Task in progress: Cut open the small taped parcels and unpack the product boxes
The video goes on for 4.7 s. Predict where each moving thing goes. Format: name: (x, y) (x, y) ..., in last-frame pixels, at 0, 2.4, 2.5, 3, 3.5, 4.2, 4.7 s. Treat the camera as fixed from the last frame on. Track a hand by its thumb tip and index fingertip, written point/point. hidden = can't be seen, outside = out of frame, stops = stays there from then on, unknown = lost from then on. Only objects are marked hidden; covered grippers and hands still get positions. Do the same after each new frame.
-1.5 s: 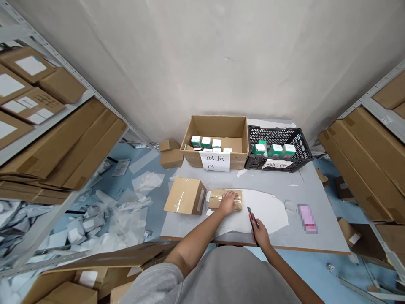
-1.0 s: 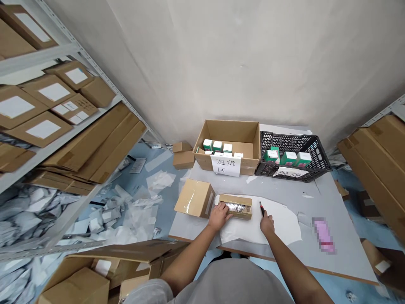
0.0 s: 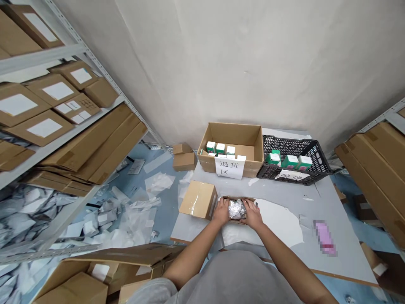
left hand: (229, 218)/(229, 199) (221, 216)/(215, 206) (220, 215)/(216, 207) (222, 212)/(222, 199) (223, 203)/(222, 193) (227, 199)/(228, 189) (234, 207)/(237, 202)
right hand: (242, 221)/(241, 199) (241, 221)/(253, 202) (241, 221)/(252, 202) (242, 222)/(252, 200) (251, 197)/(253, 196) (251, 194)/(251, 191) (247, 205)/(245, 196)

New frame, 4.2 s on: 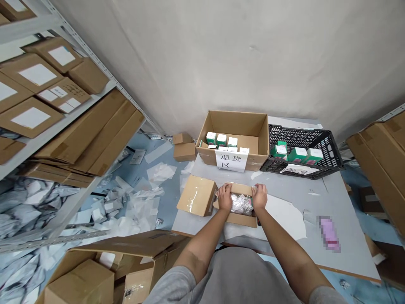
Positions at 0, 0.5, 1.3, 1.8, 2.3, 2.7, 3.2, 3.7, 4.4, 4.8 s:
green and pink product box: hidden hidden (240, 208) (239, 207) (238, 205) (238, 204) (242, 204) (244, 204) (247, 200) (245, 203)
left hand: (228, 193)/(230, 183) (236, 202)/(239, 196) (232, 207)/(234, 207) (232, 209)/(234, 198) (232, 208)/(235, 198) (232, 209)/(235, 197) (232, 207)/(233, 196) (234, 207)/(237, 195) (244, 199)/(242, 183) (241, 197)/(238, 181)
right hand: (254, 188)/(254, 186) (250, 200)/(248, 190) (251, 202)/(247, 198) (248, 210)/(242, 201) (245, 205)/(242, 201) (248, 209)/(243, 200) (250, 209)/(246, 198) (253, 209)/(250, 199) (248, 205)/(250, 188) (246, 204)/(249, 187)

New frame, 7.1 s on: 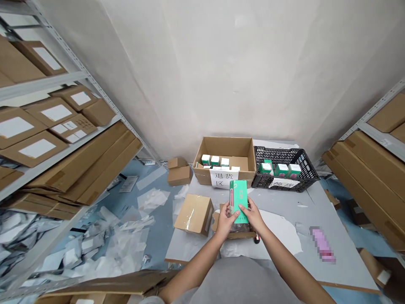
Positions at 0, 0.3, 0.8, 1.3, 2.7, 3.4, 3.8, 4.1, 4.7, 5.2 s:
green and pink product box: (239, 202) (239, 199) (240, 205) (239, 204) (236, 210) (237, 215) (239, 214) (237, 215) (239, 218) (238, 222)
left hand: (239, 210)/(233, 201) (241, 215)/(232, 200) (238, 214)/(233, 199) (240, 213)/(232, 201) (242, 217)/(233, 199) (240, 210)/(237, 204) (241, 207)/(231, 187) (240, 211)/(231, 190) (241, 211)/(239, 195) (241, 211)/(240, 202)
right hand: (239, 204)/(240, 197) (236, 205)/(240, 198) (239, 211)/(239, 199) (239, 205)/(244, 193) (238, 194)/(234, 190) (240, 192)/(234, 190) (243, 182)/(245, 179) (241, 196)/(238, 189) (242, 199)/(239, 193) (248, 195)/(247, 200)

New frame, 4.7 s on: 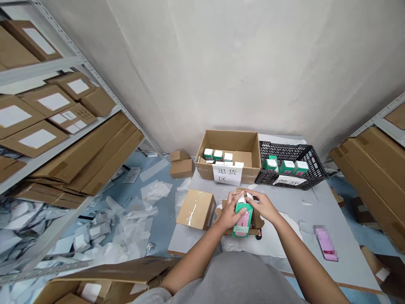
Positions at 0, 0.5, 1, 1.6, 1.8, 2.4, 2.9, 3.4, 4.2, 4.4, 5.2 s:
green and pink product box: (242, 216) (242, 220) (240, 219) (240, 218) (240, 219) (240, 219) (242, 219) (243, 218) (243, 217) (242, 217) (236, 204)
left hand: (245, 209)/(243, 192) (244, 210)/(244, 200) (240, 203)/(229, 197) (240, 202)/(230, 197) (239, 200)/(231, 196) (238, 198)/(229, 198) (239, 198)/(237, 193) (238, 196)/(239, 191) (234, 191)/(240, 192) (234, 191)/(241, 192) (237, 215)/(234, 196)
right hand: (246, 197)/(243, 191) (253, 194)/(251, 198) (246, 207)/(252, 200) (247, 205)/(251, 200) (246, 203)/(251, 193) (246, 201)/(244, 195) (247, 200)/(252, 184) (247, 198)/(243, 188) (248, 198)/(244, 189) (248, 197)/(243, 191) (239, 211)/(235, 202)

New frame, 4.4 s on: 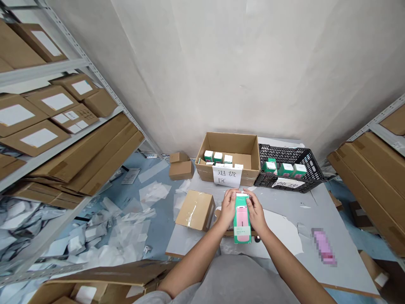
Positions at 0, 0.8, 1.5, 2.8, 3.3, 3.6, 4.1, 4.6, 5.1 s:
small flat cardboard parcel: (239, 226) (239, 226) (239, 226) (239, 226) (237, 229) (238, 225) (248, 227) (347, 205) hidden
green and pink product box: (242, 218) (235, 205) (241, 152) (238, 159) stops
left hand: (235, 192)/(241, 194) (237, 216)/(235, 197) (239, 155)/(241, 146) (234, 160)/(234, 156) (224, 230)/(222, 219) (221, 224)/(221, 214) (227, 217)/(229, 212) (319, 208)/(313, 183) (226, 214)/(220, 198)
right hand: (247, 199)/(243, 193) (238, 212)/(235, 203) (242, 154)/(241, 143) (241, 161)/(238, 157) (251, 227)/(256, 216) (252, 226)/(253, 222) (266, 236)/(264, 225) (366, 235)/outside (281, 216)/(276, 210)

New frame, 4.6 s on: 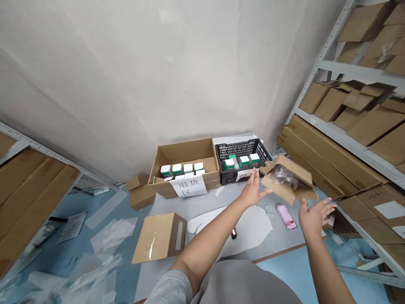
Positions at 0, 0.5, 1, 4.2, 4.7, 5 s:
taller taped cardboard parcel: (159, 237) (159, 237) (163, 238) (206, 222) (204, 221) (202, 228)
left hand: (268, 190)/(260, 170) (195, 228)/(186, 214) (156, 235)/(150, 243) (198, 218)/(195, 212) (188, 222)/(188, 215) (191, 226)/(189, 221)
right hand: (303, 199)/(327, 198) (245, 208)/(241, 204) (180, 229)/(179, 220) (212, 218)/(212, 213) (219, 213)/(214, 213) (211, 226)/(210, 219)

